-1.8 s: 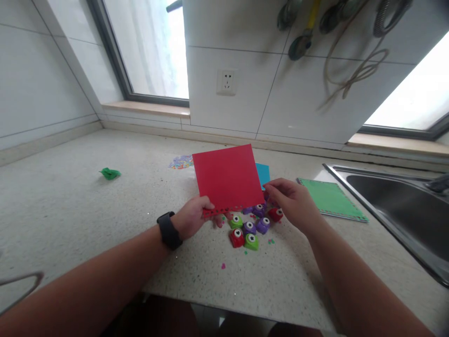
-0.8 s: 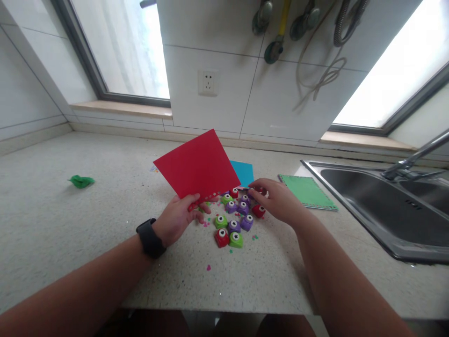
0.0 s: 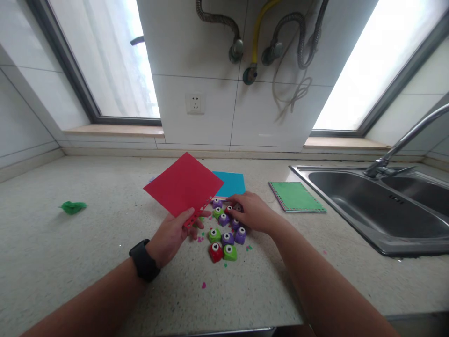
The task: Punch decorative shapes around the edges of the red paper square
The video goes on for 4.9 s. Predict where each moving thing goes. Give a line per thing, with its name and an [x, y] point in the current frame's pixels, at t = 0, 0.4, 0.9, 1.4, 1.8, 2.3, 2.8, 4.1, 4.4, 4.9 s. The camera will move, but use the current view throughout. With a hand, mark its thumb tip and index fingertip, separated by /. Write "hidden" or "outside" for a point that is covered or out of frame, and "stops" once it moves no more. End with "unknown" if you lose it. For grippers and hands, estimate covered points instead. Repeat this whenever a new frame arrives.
red paper square: [184, 187] [184, 185] [182, 187] [183, 188] [184, 189] [191, 189] stops
red craft punch: [229, 203] [241, 191] [254, 188] [251, 193] [247, 193] [239, 197] [231, 202] [223, 210] stops
left hand: [198, 208]/[204, 212] [199, 210]/[200, 212] [200, 212]/[200, 217] [201, 215]/[201, 221] [201, 215]/[202, 225] [202, 217]/[201, 227] [203, 217]/[200, 230] stops
right hand: [229, 210]/[227, 206] [241, 185]/[240, 192] [244, 198]/[251, 184] [241, 203]/[246, 190] [238, 202]/[242, 192] [234, 196]/[231, 197] [230, 197]/[229, 203] [222, 203]/[223, 210] stops

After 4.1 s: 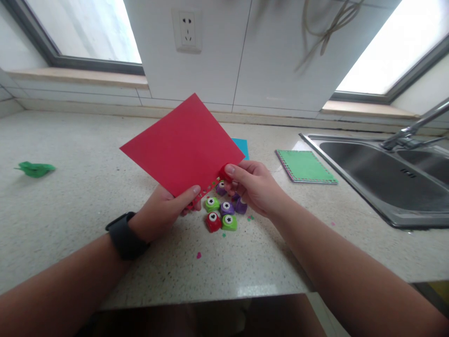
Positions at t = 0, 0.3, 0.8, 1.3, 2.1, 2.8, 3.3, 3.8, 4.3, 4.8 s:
red paper square: [184, 149] [184, 150] [183, 149] [183, 149] [183, 150] [182, 149] [182, 149] [187, 150] [198, 153] [199, 154]
red craft punch: [226, 173] [226, 172] [226, 172] [226, 172] [226, 172] [225, 173] [236, 164] [242, 164] hidden hidden
left hand: [201, 187]/[198, 199] [201, 186]/[198, 200] [201, 187]/[198, 200] [201, 186]/[199, 200] [201, 187]/[199, 201] [200, 188]/[198, 202] [196, 183]/[199, 202] [194, 183]/[192, 200] stops
right hand: [224, 165]/[224, 176] [225, 163]/[225, 175] [225, 164]/[224, 176] [225, 164]/[223, 175] [224, 164]/[223, 177] [223, 165]/[223, 175] [237, 153]/[235, 166] [241, 156]/[236, 168] [239, 165]/[240, 172] [240, 163]/[235, 167]

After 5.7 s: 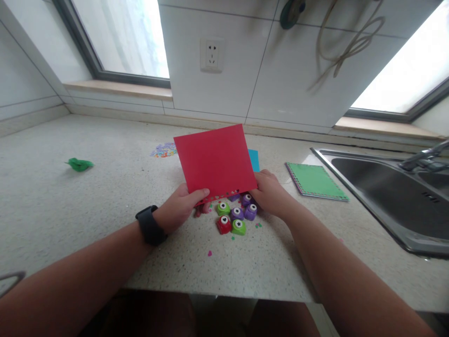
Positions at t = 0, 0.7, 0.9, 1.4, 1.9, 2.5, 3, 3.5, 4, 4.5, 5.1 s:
red paper square: [215, 163] [220, 167] [220, 166] [223, 167] [219, 172] [220, 172] [219, 172] [210, 165] [201, 158] [190, 151] [197, 154]
left hand: [210, 191]/[206, 204] [212, 194]/[205, 209] [213, 194]/[206, 212] [207, 184]/[214, 200] [215, 188]/[218, 177] [215, 189]/[217, 185] [217, 191]/[220, 177] unknown
right hand: [248, 184]/[244, 190] [252, 172]/[253, 181] [252, 172]/[252, 180] [253, 169]/[251, 176] [249, 172]/[248, 180] [250, 172]/[248, 179] [251, 172]/[248, 179] [262, 167]/[259, 171] [253, 193]/[256, 198] [253, 181]/[249, 178] [233, 192]/[231, 191]

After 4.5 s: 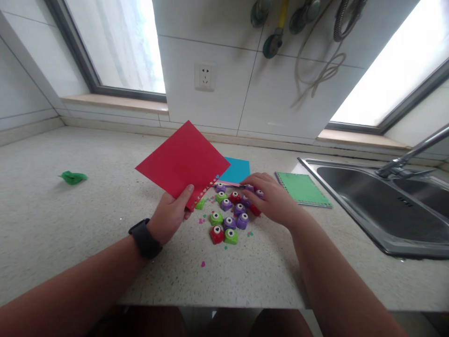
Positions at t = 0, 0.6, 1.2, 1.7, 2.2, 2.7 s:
red paper square: [184, 164] [190, 166] [193, 169] [187, 169] [187, 168] [192, 170]
green craft punch: [221, 198] [221, 198] [231, 198] [256, 173] [255, 178] [250, 182]
left hand: [194, 185]/[190, 202] [197, 186]/[192, 201] [200, 190]/[194, 204] [197, 190]/[192, 201] [198, 190]/[194, 201] [201, 193]/[196, 198]
right hand: [243, 191]/[239, 188] [225, 201]/[223, 201] [230, 199]/[229, 200] [253, 180]/[255, 168] [249, 188]/[253, 176] [245, 186]/[241, 181]

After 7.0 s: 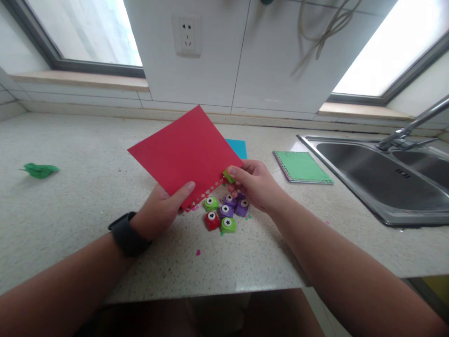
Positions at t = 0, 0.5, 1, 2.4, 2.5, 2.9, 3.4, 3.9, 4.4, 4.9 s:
red paper square: hidden [185, 153] [182, 152] [197, 160] [198, 155] [193, 151] [183, 146] stops
green craft punch: [229, 175] [228, 172] [242, 166] [226, 189] stops
right hand: [225, 168]/[225, 175] [224, 168]/[223, 173] [241, 158]/[238, 169] [236, 161]/[235, 170] [238, 158]/[235, 167] [239, 157]/[236, 160] [241, 160]/[238, 163] [242, 163]/[237, 163] [248, 158]/[240, 158] [250, 161]/[250, 160]

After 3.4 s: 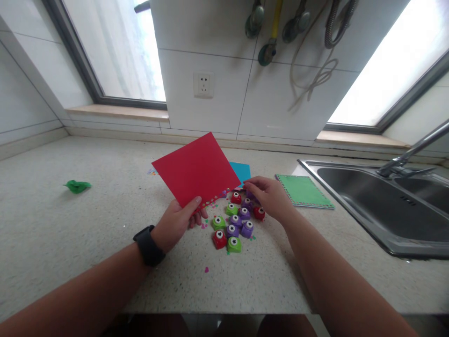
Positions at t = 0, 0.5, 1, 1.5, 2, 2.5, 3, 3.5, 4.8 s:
red paper square: [198, 171] [196, 171] [197, 172] [196, 171] [194, 171] [181, 170] [180, 171] [181, 170] [188, 171]
purple craft punch: hidden hidden [251, 193] [251, 193] [254, 178] [259, 179] [253, 185] stops
right hand: [246, 184]/[243, 187] [246, 187]/[242, 186] [252, 182]/[245, 182] [254, 185]/[254, 183] [252, 179]/[255, 174] [251, 190]/[262, 172] [244, 195]/[250, 180] [245, 197]/[251, 182] [244, 191]/[244, 186]

